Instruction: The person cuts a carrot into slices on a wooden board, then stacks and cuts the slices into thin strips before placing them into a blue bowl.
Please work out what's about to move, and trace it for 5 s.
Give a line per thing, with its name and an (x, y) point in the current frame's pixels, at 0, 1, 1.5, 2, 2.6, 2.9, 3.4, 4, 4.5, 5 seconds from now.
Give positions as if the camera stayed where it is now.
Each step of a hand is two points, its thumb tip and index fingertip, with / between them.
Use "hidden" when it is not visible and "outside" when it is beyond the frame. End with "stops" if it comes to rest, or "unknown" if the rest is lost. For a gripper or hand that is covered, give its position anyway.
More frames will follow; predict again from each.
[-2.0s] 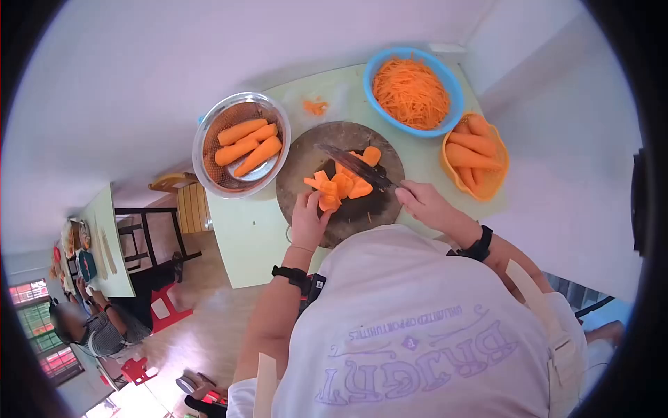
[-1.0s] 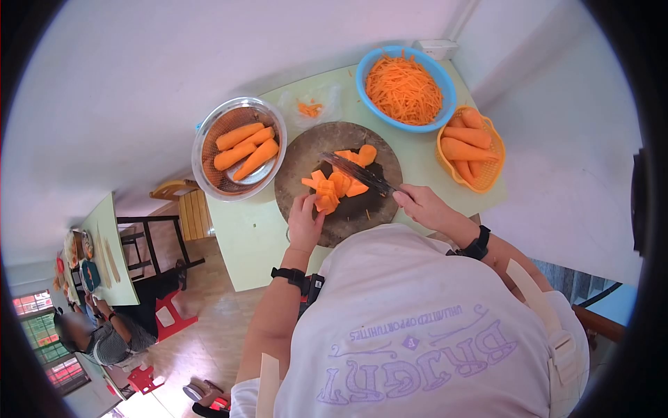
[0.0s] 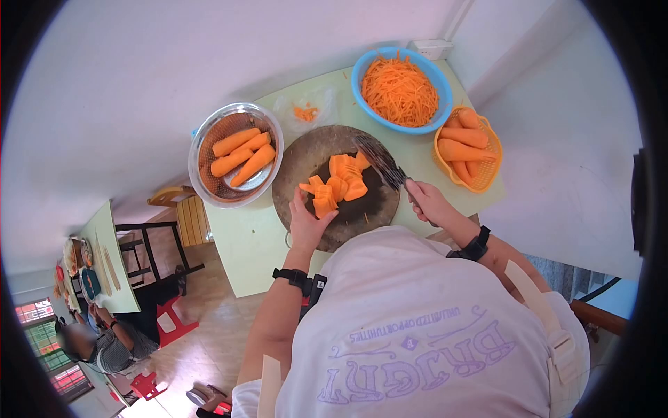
dark kitchen cleaver: (385, 167) (406, 176) (410, 174) (420, 176) (407, 175) (407, 176) (405, 180) (400, 184) (395, 182) (348, 213)
pile of carrot slices: (336, 185) (332, 174) (327, 172) (307, 165) stops
small stack of carrot slices: hidden hidden hidden hidden hidden (296, 187) (292, 196) (285, 201) (301, 208) (324, 220)
left hand: (334, 213)/(300, 188) (321, 183)/(297, 159) (366, 191)/(372, 172) (344, 166)/(345, 149) (352, 161)/(346, 148) (300, 189)/(282, 193) (300, 198)/(285, 201) (293, 202)/(285, 200) (306, 209)/(299, 207) (323, 233)/(305, 220)
right hand: (406, 184)/(410, 203) (424, 186)/(426, 208) (431, 186)/(432, 208) (442, 189)/(441, 211) (433, 185)/(436, 204) (432, 182)/(440, 195) (428, 189)/(436, 202) (420, 199)/(426, 213) (422, 195)/(429, 206) (375, 216)/(390, 220)

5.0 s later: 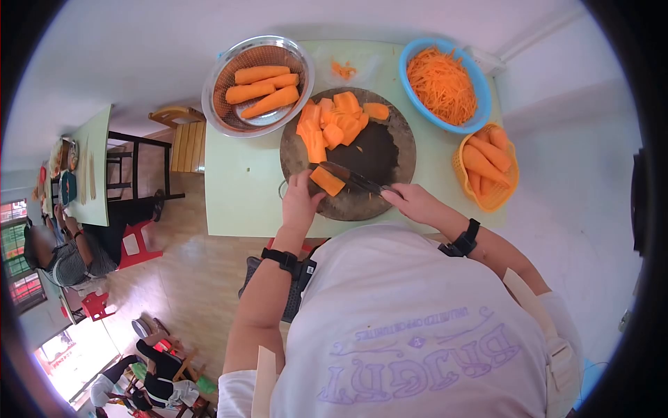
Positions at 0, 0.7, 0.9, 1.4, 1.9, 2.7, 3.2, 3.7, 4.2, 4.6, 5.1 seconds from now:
dark kitchen cleaver: (357, 181) (354, 175) (356, 171) (364, 172) (349, 170) (340, 170) (372, 146) (397, 155) (410, 152) (400, 157) (396, 155)
small stack of carrot slices: (328, 181) (337, 176) (338, 175) (338, 174) (336, 176) (338, 179) (337, 178) (339, 173) (383, 162) stops
left hand: (322, 193)/(309, 173) (339, 187)/(337, 176) (339, 187)/(336, 177) (338, 184)/(335, 177) (337, 185)/(335, 178) (333, 178)/(331, 173) (325, 183)/(334, 176) (330, 182)/(331, 164) (370, 167)/(379, 155) (374, 166)/(376, 156) (375, 163)/(375, 156)
right hand: (384, 193)/(396, 203) (380, 184)/(391, 191) (384, 182)/(396, 186) (394, 185)/(406, 186) (377, 180)/(389, 187) (364, 182)/(374, 187) (397, 166)/(404, 178) (421, 181)/(422, 197) (433, 175)/(432, 192) (426, 178)/(431, 189) (422, 174)/(427, 184)

